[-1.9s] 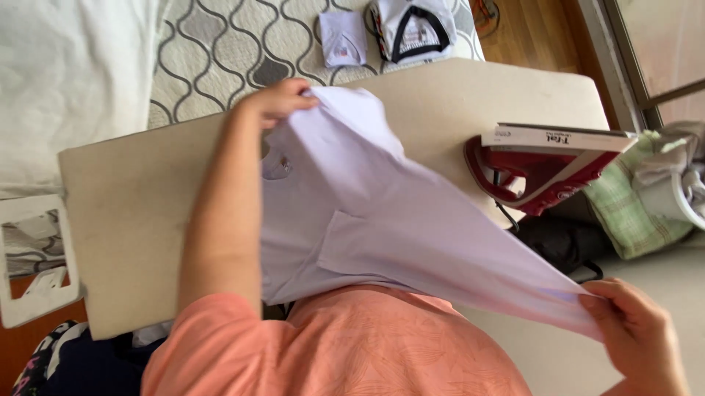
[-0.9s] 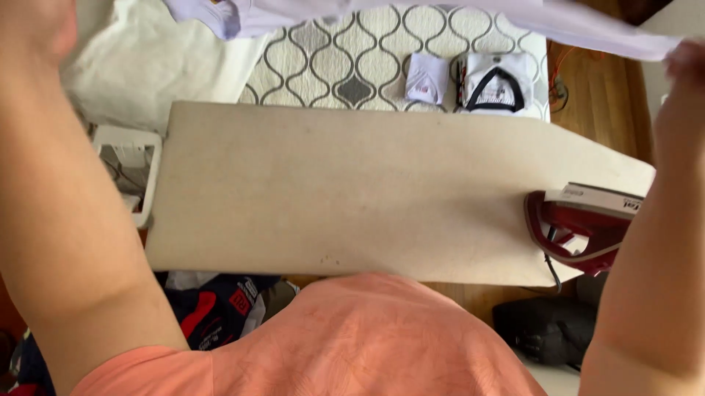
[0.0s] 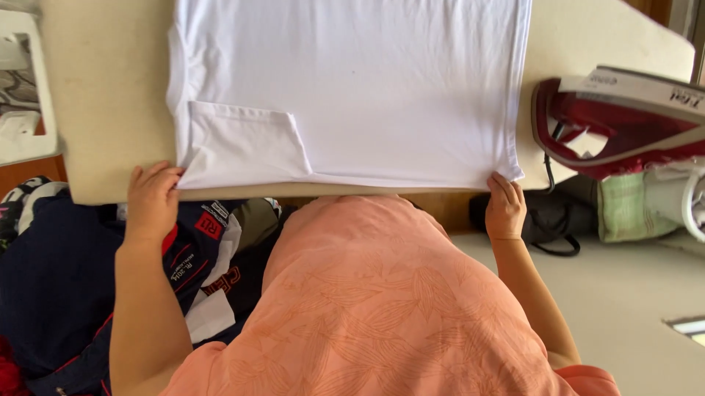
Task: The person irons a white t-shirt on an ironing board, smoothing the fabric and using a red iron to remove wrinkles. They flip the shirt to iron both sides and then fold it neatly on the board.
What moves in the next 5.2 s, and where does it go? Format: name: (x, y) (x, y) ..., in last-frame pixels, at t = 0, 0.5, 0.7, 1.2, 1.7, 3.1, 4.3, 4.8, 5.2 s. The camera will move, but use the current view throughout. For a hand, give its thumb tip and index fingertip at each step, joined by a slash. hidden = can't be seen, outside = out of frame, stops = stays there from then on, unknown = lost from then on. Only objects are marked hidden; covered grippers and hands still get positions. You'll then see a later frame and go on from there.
white t-shirt: (352, 77) (349, 77) (347, 79) (348, 72) (364, 91) (354, 78) (354, 78) (354, 78) (332, 87)
red and white iron: (622, 123) (622, 123) (622, 123) (622, 123) (622, 123) (622, 123) (622, 123) (630, 108) (487, 100)
left hand: (172, 187)/(180, 175) (234, 142)/(224, 110) (281, 146)/(258, 103) (267, 209)/(265, 193) outside/(185, 1) (310, 33)/outside (345, 72)/(347, 75) (252, 242)/(256, 241) (176, 126)/(175, 134)
right hand: (500, 184)/(490, 178) (470, 188)/(467, 171) (402, 190)/(401, 161) (437, 130)/(441, 104) outside (458, 24)/outside (490, 184)/(516, 160) (596, 126)/(640, 129) (484, 109)/(509, 82)

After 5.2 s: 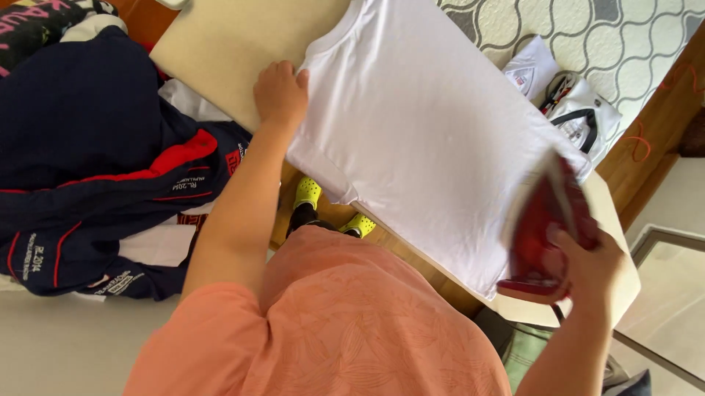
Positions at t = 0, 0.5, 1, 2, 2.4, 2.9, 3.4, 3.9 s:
white t-shirt: (424, 137) (442, 102) (445, 107) (430, 129) stops
red and white iron: (549, 229) (368, 117) (349, 112) (406, 56) (412, 27) (414, 122) (420, 154) (496, 65)
left hand: (299, 71)/(290, 75) (307, 59)/(294, 65) (268, 126)/(259, 112) (360, 89)/(346, 45) (361, 85)/(345, 40) (363, 73)/(346, 41) (366, 75)/(352, 41) (366, 85)/(354, 39)
right hand: (552, 233)/(572, 227) (373, 123)/(392, 121) (344, 114)/(365, 94) (406, 41)/(442, 42) outside/(440, 7) (415, 118)/(434, 111) (409, 165)/(436, 144) (509, 27)/(529, 32)

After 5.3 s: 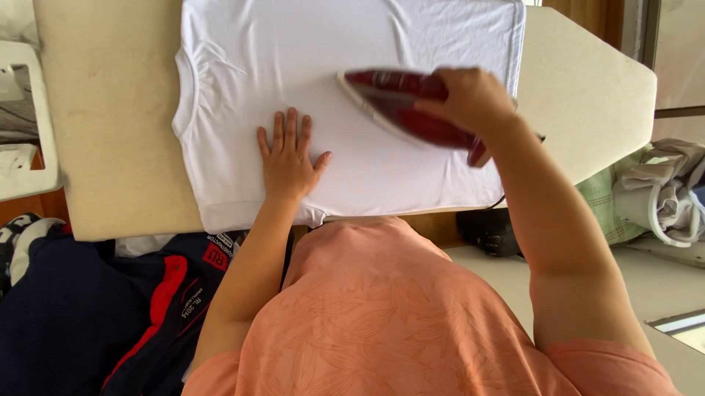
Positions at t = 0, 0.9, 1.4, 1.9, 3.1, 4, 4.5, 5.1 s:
red and white iron: (413, 108) (452, 112) (478, 203) (490, 96) (517, 165) (249, 205) (342, 174) (543, 122)
left hand: (329, 155)/(307, 119) (333, 156)/(309, 119) (333, 160)/(310, 123) (333, 161)/(309, 123) (331, 168)/(308, 129) (218, 238)/(182, 228) (260, 189)/(226, 165) (275, 194)/(234, 165)
right hand: (417, 112)/(437, 87) (474, 123)/(473, 99) (496, 227)/(491, 202) (515, 91)/(539, 71) (523, 158)/(547, 156) (244, 217)/(252, 203) (337, 184)/(348, 150) (560, 122)/(584, 112)

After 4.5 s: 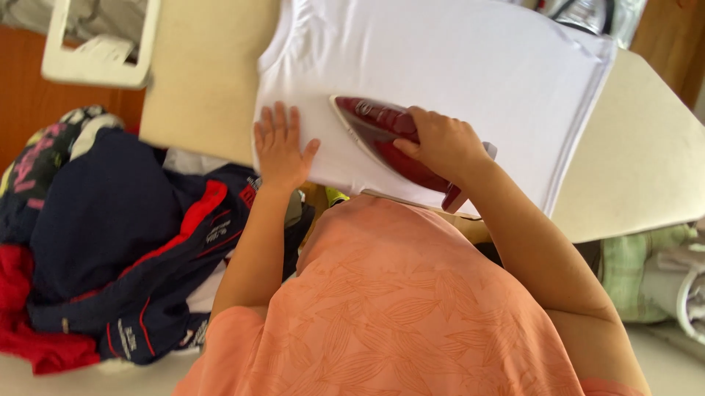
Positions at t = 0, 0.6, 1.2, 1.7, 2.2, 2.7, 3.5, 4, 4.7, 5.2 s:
white t-shirt: (424, 90) (424, 90) (420, 97) (434, 100) (432, 103) (456, 66) (440, 60) (452, 57) (442, 92) (442, 104)
red and white iron: (399, 143) (610, 157) outside (672, 222) stops
left hand: (315, 139)/(292, 108) (328, 147)/(301, 109) (262, 160)/(252, 161) (286, 174)/(279, 170) (279, 196)/(280, 195) (248, 6)/(249, 10) (274, 56)/(269, 56) (271, 55)/(256, 60) (262, 122)/(246, 123) (259, 141)/(242, 132)
right hand: (397, 145)/(414, 118) (624, 158)/(651, 154) outside (611, 241)/(607, 261) (540, 216)/(548, 221) (614, 113)/(609, 117) (574, 144)/(582, 146) (591, 143)/(593, 143) (575, 183)/(573, 182) (577, 185)/(585, 181)

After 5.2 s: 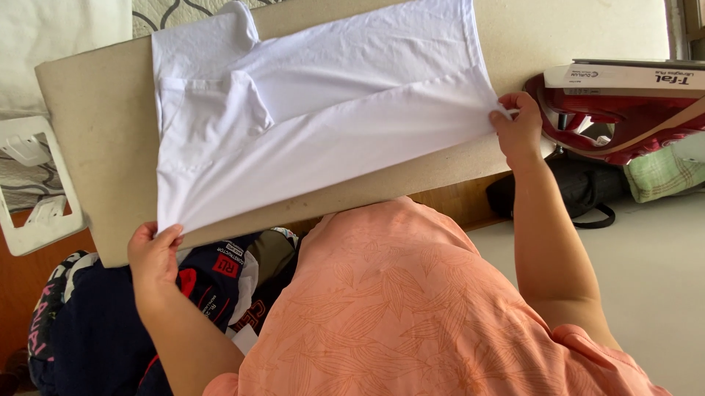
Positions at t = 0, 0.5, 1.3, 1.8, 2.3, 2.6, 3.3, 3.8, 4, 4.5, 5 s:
white t-shirt: (325, 108) (331, 136) (333, 123) (333, 123) (333, 136) (328, 139) (325, 140) (318, 117) (287, 20) (301, 72) (322, 122)
left hand: (183, 227)/(164, 227) (204, 196)/(189, 185) (380, 176)/(372, 130) (344, 175)/(339, 152) (184, 241)/(172, 241) (192, 244)/(186, 248) (188, 238)/(187, 251) (115, 181)/(92, 176) outside (133, 185)/(111, 178) (178, 228)/(171, 228)
right hand: (496, 113)/(502, 104) (483, 89)/(483, 83) (456, 37)/(462, 6) (451, 104)/(462, 76) (463, 146)/(470, 135) (494, 137)/(501, 145) (487, 165)/(503, 152) (521, 80)/(523, 61) outside (497, 73)/(480, 73) (491, 149)/(483, 146)

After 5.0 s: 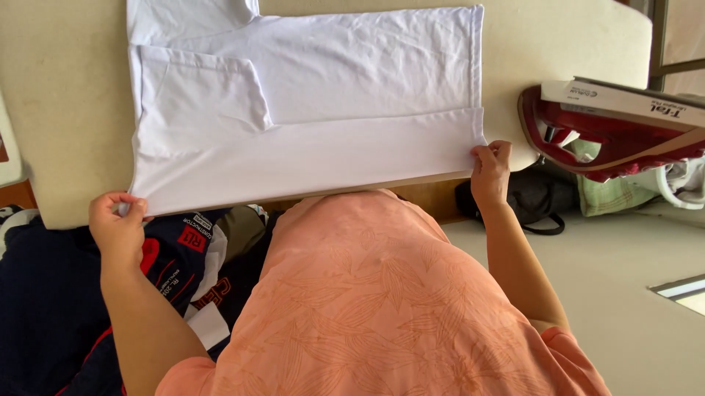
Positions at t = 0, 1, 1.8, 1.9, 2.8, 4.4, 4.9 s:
red and white iron: (611, 126) (611, 126) (611, 126) (611, 126) (611, 126) (569, 112) (226, 228)
left hand: (142, 201)/(134, 200) (336, 182)/(351, 163) (359, 201)/(367, 166) (358, 182)/(362, 154) (360, 20)/(355, 0) (146, 209)/(143, 212) (149, 208)/(148, 215)
right hand: (481, 158)/(474, 153) (464, 124)/(471, 99) (454, 56)/(473, 31) (425, 95)/(434, 77) (467, 151)/(490, 138) (592, 124)/(612, 113) (273, 210)/(273, 179)

